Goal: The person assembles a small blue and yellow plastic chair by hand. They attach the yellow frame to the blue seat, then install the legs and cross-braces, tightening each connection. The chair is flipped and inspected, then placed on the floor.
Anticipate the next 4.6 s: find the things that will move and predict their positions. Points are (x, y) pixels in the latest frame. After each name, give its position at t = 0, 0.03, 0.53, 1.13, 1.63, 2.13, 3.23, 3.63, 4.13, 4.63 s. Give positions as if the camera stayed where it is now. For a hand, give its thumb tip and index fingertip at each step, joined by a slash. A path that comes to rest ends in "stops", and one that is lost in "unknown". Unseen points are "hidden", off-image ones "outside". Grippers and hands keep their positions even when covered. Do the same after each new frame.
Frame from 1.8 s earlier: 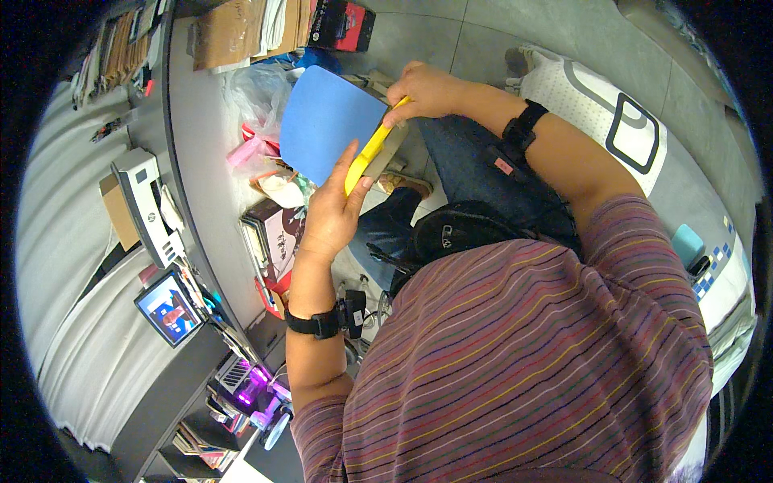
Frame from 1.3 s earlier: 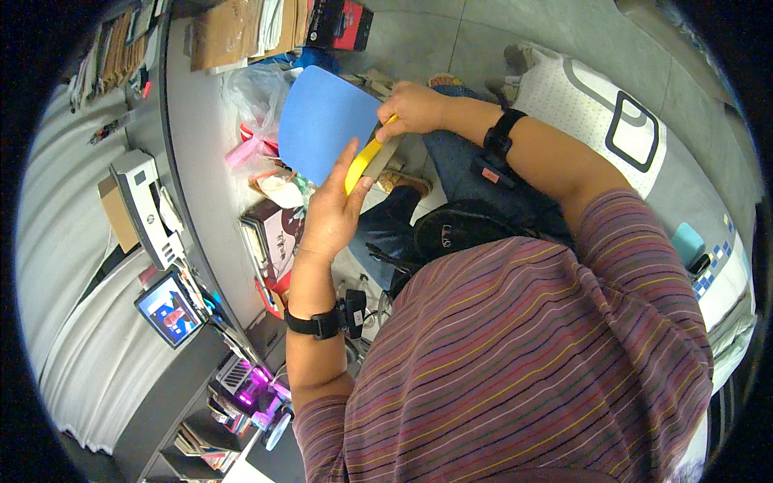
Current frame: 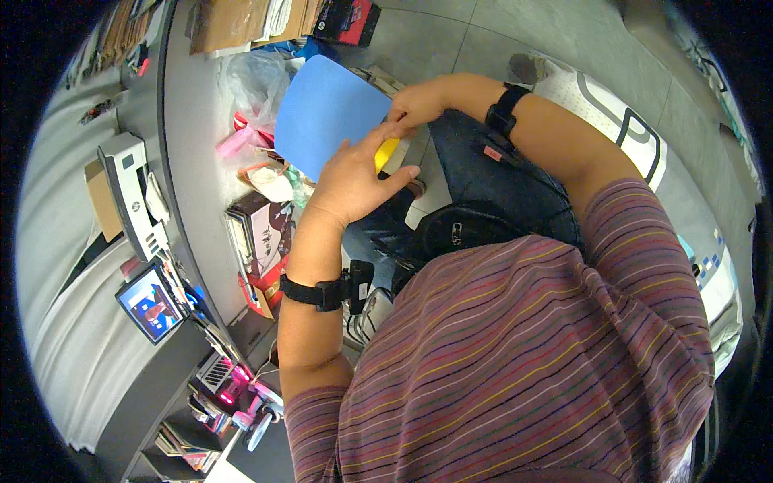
roll of yellow tape: hidden hidden (392, 129) (389, 135) (401, 142) (397, 136) (329, 199) (327, 221) (330, 232) (326, 248)
left hand: (413, 173)/(396, 122) (413, 173)/(395, 120) (346, 127)/(353, 126) (369, 160)/(381, 130) (396, 158)/(401, 149) (395, 152)/(395, 147) (322, 202)/(333, 209) (323, 226)/(332, 227) (332, 242)/(331, 239) (330, 256)/(328, 255)
right hand: (400, 138)/(405, 134) (400, 138)/(403, 135) (404, 137)/(399, 132) (406, 130)/(396, 131) (399, 130)/(392, 124) (376, 145)/(397, 122) (417, 113)/(416, 108) (423, 102)/(422, 100) (420, 98)/(420, 98) (417, 95)/(418, 99)

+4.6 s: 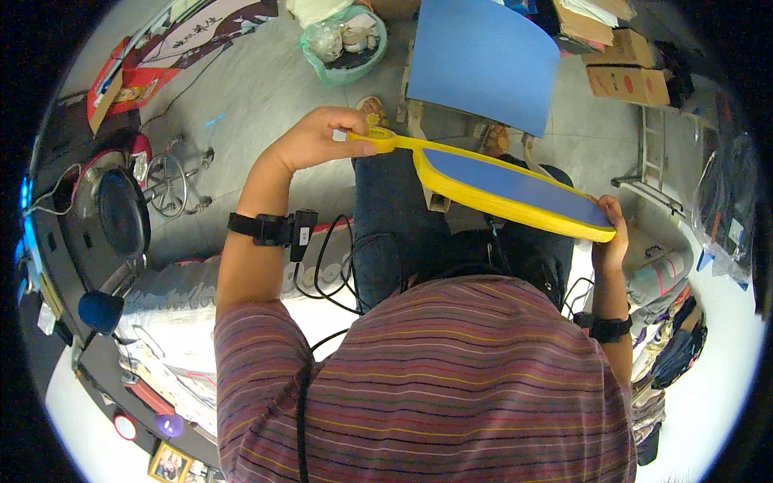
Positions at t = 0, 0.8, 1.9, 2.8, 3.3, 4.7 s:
roll of yellow tape: (372, 139) (370, 144) (378, 151) (352, 143) (375, 153) (454, 150)
left hand: (367, 153)/(357, 146) (370, 161)/(354, 153) (384, 178)/(363, 161) (346, 143)/(351, 132) (352, 146)/(363, 141) (443, 148)/(465, 113)
right hand: (610, 210)/(599, 202) (613, 208)/(601, 201) (607, 199)/(596, 194) (599, 184)/(581, 184) (598, 181)/(580, 181) (468, 195)/(474, 142)

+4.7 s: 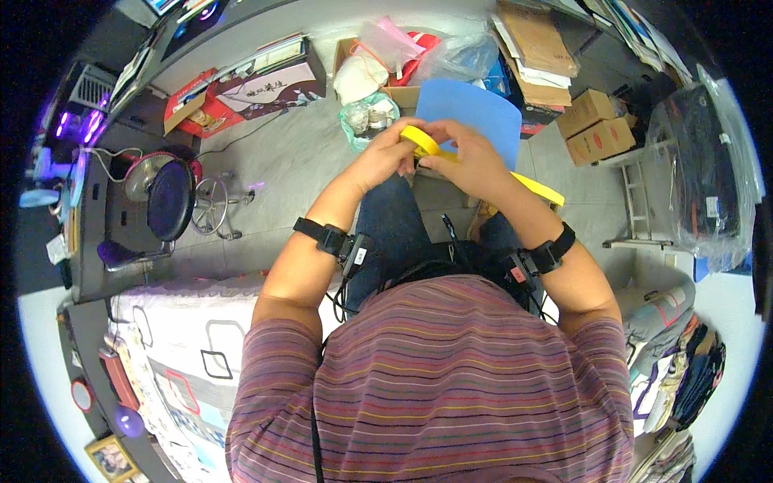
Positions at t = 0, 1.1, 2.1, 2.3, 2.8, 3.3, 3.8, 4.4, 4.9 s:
roll of yellow tape: (419, 140) (436, 146) (580, 200) (586, 208) (567, 208) (553, 208) (543, 208) (543, 206) (548, 212)
left hand: (414, 142)/(428, 126) (422, 165)/(415, 141) (412, 164)/(409, 143) (409, 164)/(406, 144) (402, 164)/(400, 145) (399, 164)/(396, 144) (429, 151)/(425, 125) (536, 202)/(549, 174) (547, 231)/(558, 188)
right hand: (425, 158)/(429, 132) (437, 157)/(435, 129) (566, 195)/(577, 203) (574, 205)/(587, 213) (560, 202)/(571, 213) (547, 199)/(553, 209) (541, 195)/(542, 206) (541, 195)/(543, 205) (555, 200)/(545, 212)

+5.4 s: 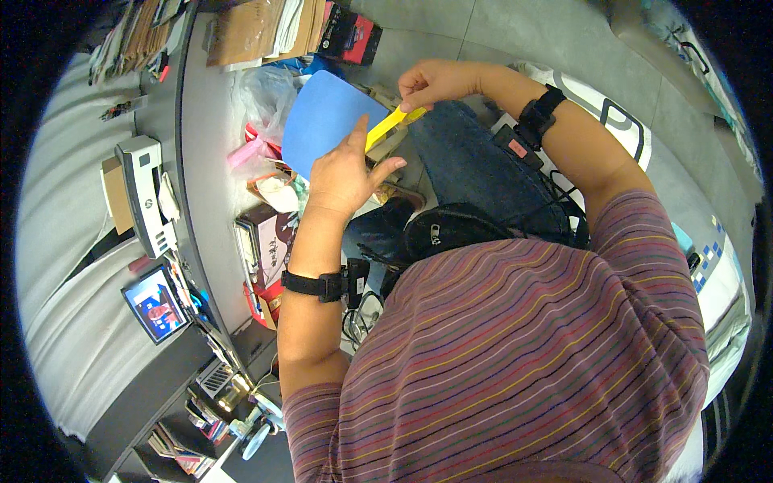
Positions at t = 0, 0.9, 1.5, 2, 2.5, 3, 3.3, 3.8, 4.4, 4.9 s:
roll of yellow tape: (413, 112) (399, 129) (394, 132) (405, 120) (394, 132) (391, 127) (394, 133) (401, 132) stops
left hand: (404, 163)/(359, 119) (400, 161)/(356, 114) (397, 154)/(378, 137) (405, 153)/(384, 139) (405, 153)/(382, 128) (408, 154)/(365, 118) (413, 160)/(376, 128) (363, 207)/(348, 163) (367, 213)/(357, 159) (374, 208)/(360, 158)
right hand: (400, 113)/(415, 111) (386, 136)/(396, 126) (388, 135)/(399, 130) (403, 123)/(411, 124) (391, 134)/(397, 126) (392, 135)/(396, 128) (395, 136)/(402, 127) (409, 132)/(409, 127) (409, 127)/(409, 122) (410, 125)/(409, 121)

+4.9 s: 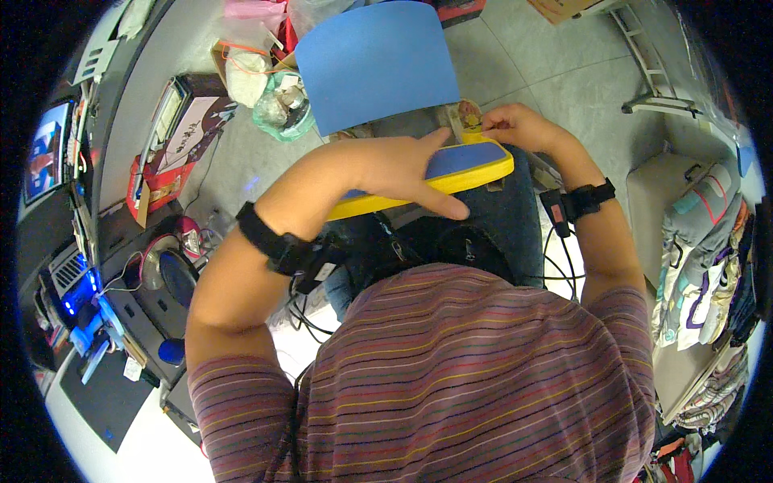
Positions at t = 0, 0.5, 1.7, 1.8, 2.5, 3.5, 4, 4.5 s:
roll of yellow tape: (475, 132) (474, 134) (465, 138) (465, 138) (455, 141) (300, 171) (291, 186) (287, 177)
left hand: (448, 215)/(438, 136) (324, 188)/(301, 152) (444, 153)/(455, 148) (445, 153)/(455, 148) (435, 150)/(437, 147) (300, 177)/(303, 177) (293, 196)/(292, 194) (292, 188)/(290, 186)
right hand: (486, 140)/(485, 134) (487, 139)/(485, 132) (478, 130)/(470, 118) (481, 124)/(473, 116) (494, 149)/(490, 127) (532, 140)/(520, 127) (543, 127)/(531, 119) (545, 116)/(532, 115)

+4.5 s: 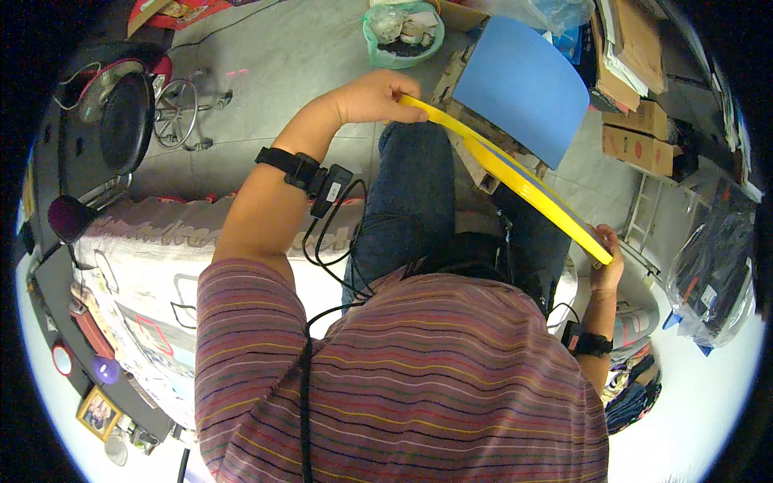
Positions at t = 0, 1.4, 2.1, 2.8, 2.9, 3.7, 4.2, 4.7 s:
roll of yellow tape: (418, 106) (419, 102) (419, 103) (431, 91) (434, 92) (468, 94) (452, 118) (454, 125)
left hand: (417, 121)/(408, 115) (416, 111)/(406, 104) (415, 109)/(408, 105) (425, 101)/(417, 89) (430, 100)/(422, 87) (467, 105)/(483, 99) (482, 132)/(473, 126) (479, 133)/(474, 132)
right hand: (612, 235)/(601, 225) (543, 184)/(536, 170) (545, 149)/(541, 143) (520, 132)/(518, 128) (515, 130)/(514, 125) (486, 139)/(484, 143) stops

